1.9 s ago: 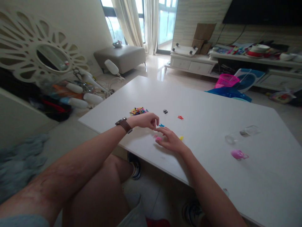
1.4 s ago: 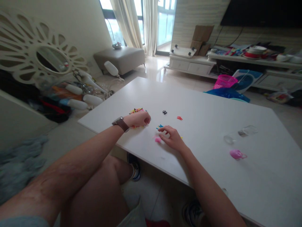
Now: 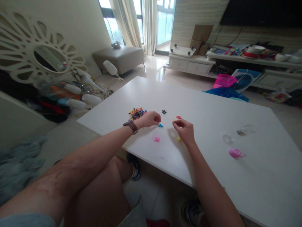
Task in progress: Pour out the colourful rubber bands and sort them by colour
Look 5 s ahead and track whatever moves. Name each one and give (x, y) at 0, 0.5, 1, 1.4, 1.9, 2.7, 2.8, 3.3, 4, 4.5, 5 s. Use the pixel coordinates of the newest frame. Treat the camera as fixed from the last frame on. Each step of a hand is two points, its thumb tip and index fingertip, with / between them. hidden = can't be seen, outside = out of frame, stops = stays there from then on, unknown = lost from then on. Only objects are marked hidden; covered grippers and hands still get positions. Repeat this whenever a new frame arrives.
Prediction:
yellow rubber band: (173, 124) (177, 126) (178, 136) hidden hidden hidden hidden hidden hidden hidden hidden
black rubber band: hidden hidden hidden hidden hidden hidden hidden (167, 127) (167, 112) hidden hidden
pink rubber band: hidden hidden hidden hidden hidden hidden hidden hidden hidden (163, 127) (159, 139)
left hand: (158, 124)/(160, 124) (156, 127)/(156, 129) (157, 136)/(156, 137) (141, 116)/(142, 116) (145, 124)/(146, 124) (159, 125)/(160, 122) (161, 127)/(163, 123) (164, 127)/(166, 126) (157, 123)/(159, 122) (163, 131)/(164, 128) (154, 125)/(154, 124)
right hand: (173, 123)/(173, 124) (177, 126)/(176, 126) (181, 135)/(177, 136) (181, 128)/(178, 129) (180, 127)/(178, 129) (173, 127)/(171, 127) (170, 127)/(169, 127) (169, 128)/(168, 130) (168, 111)/(168, 111) (163, 129)/(162, 128) (160, 139)/(158, 138)

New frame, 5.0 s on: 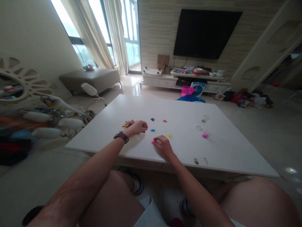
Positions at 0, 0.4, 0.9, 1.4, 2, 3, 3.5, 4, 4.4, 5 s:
left hand: (147, 130)/(147, 130) (133, 134)/(134, 134) (137, 134)/(137, 135) (138, 133)/(139, 132) (139, 133)/(140, 132) (151, 135)/(152, 134) (154, 139)/(154, 138) (153, 141)/(156, 141) (152, 134)/(152, 133) (151, 130)/(152, 129)
right hand: (155, 141)/(153, 141) (154, 144)/(152, 141) (155, 142)/(153, 140) (154, 142)/(154, 141) (154, 142)/(154, 142) (171, 135)/(170, 136) (163, 139)/(163, 139) stops

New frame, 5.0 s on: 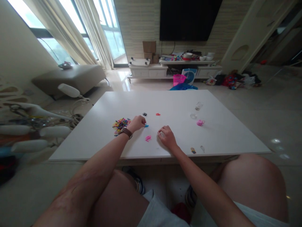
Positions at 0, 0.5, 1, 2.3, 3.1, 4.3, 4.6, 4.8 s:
left hand: (144, 125)/(146, 124) (130, 123)/(131, 121) (128, 130)/(128, 130) (138, 127)/(139, 125) (150, 130)/(152, 128) (150, 126)/(151, 127) (144, 124)/(145, 125) (143, 125)/(145, 124)
right hand: (159, 132)/(158, 134) (159, 132)/(159, 134) (159, 132)/(159, 134) (159, 133)/(158, 135) (153, 141)/(149, 129) (155, 137)/(152, 125) stops

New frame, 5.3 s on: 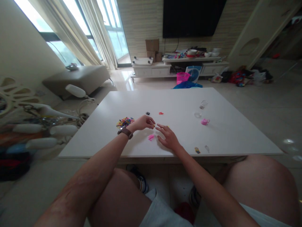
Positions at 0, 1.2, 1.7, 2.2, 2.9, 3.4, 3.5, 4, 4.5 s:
yellow rubber band: (155, 125) (167, 128) hidden hidden hidden hidden hidden hidden hidden
yellow rubber band: hidden hidden (157, 129) (162, 130) (167, 128) hidden hidden hidden hidden
left hand: (155, 128)/(155, 125) (154, 128)/(155, 128) (156, 129)/(157, 129) (158, 130)/(158, 131) (149, 123)/(150, 123) (128, 121)/(128, 120) (128, 124)/(127, 123) (124, 131)/(123, 130) (123, 127)/(124, 127)
right hand: (159, 136)/(155, 128) (169, 129)/(167, 126) (161, 132)/(158, 129) (162, 131)/(161, 131) (169, 128)/(167, 129) stops

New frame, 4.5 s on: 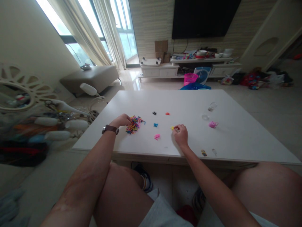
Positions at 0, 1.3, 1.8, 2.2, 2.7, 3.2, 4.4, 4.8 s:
yellow rubber band: hidden hidden (163, 126) (174, 123) (177, 123) (174, 127) hidden hidden
left hand: (131, 125)/(131, 125) (143, 124)/(143, 124) (162, 128)/(163, 128) (161, 117)/(161, 117) (156, 113)/(153, 113) (150, 112)/(150, 113) (143, 112)/(143, 111) (143, 113)/(142, 112)
right hand: (175, 130)/(174, 130) (173, 130)/(172, 130) (164, 130)/(163, 127) (175, 124)/(173, 124) (178, 123)/(178, 123) (175, 126)/(175, 126) unknown

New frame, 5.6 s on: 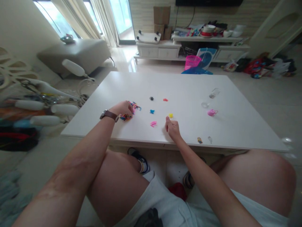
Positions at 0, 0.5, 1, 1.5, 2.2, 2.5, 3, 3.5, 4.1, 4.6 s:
left hand: (132, 116)/(132, 114) (131, 114)/(131, 114) (131, 116)/(133, 114) (133, 117)/(135, 115) (135, 114)/(136, 111) (136, 115)/(138, 112) (139, 115)/(141, 113) (139, 115)/(140, 114) (136, 116)/(136, 115) (132, 115)/(133, 114)

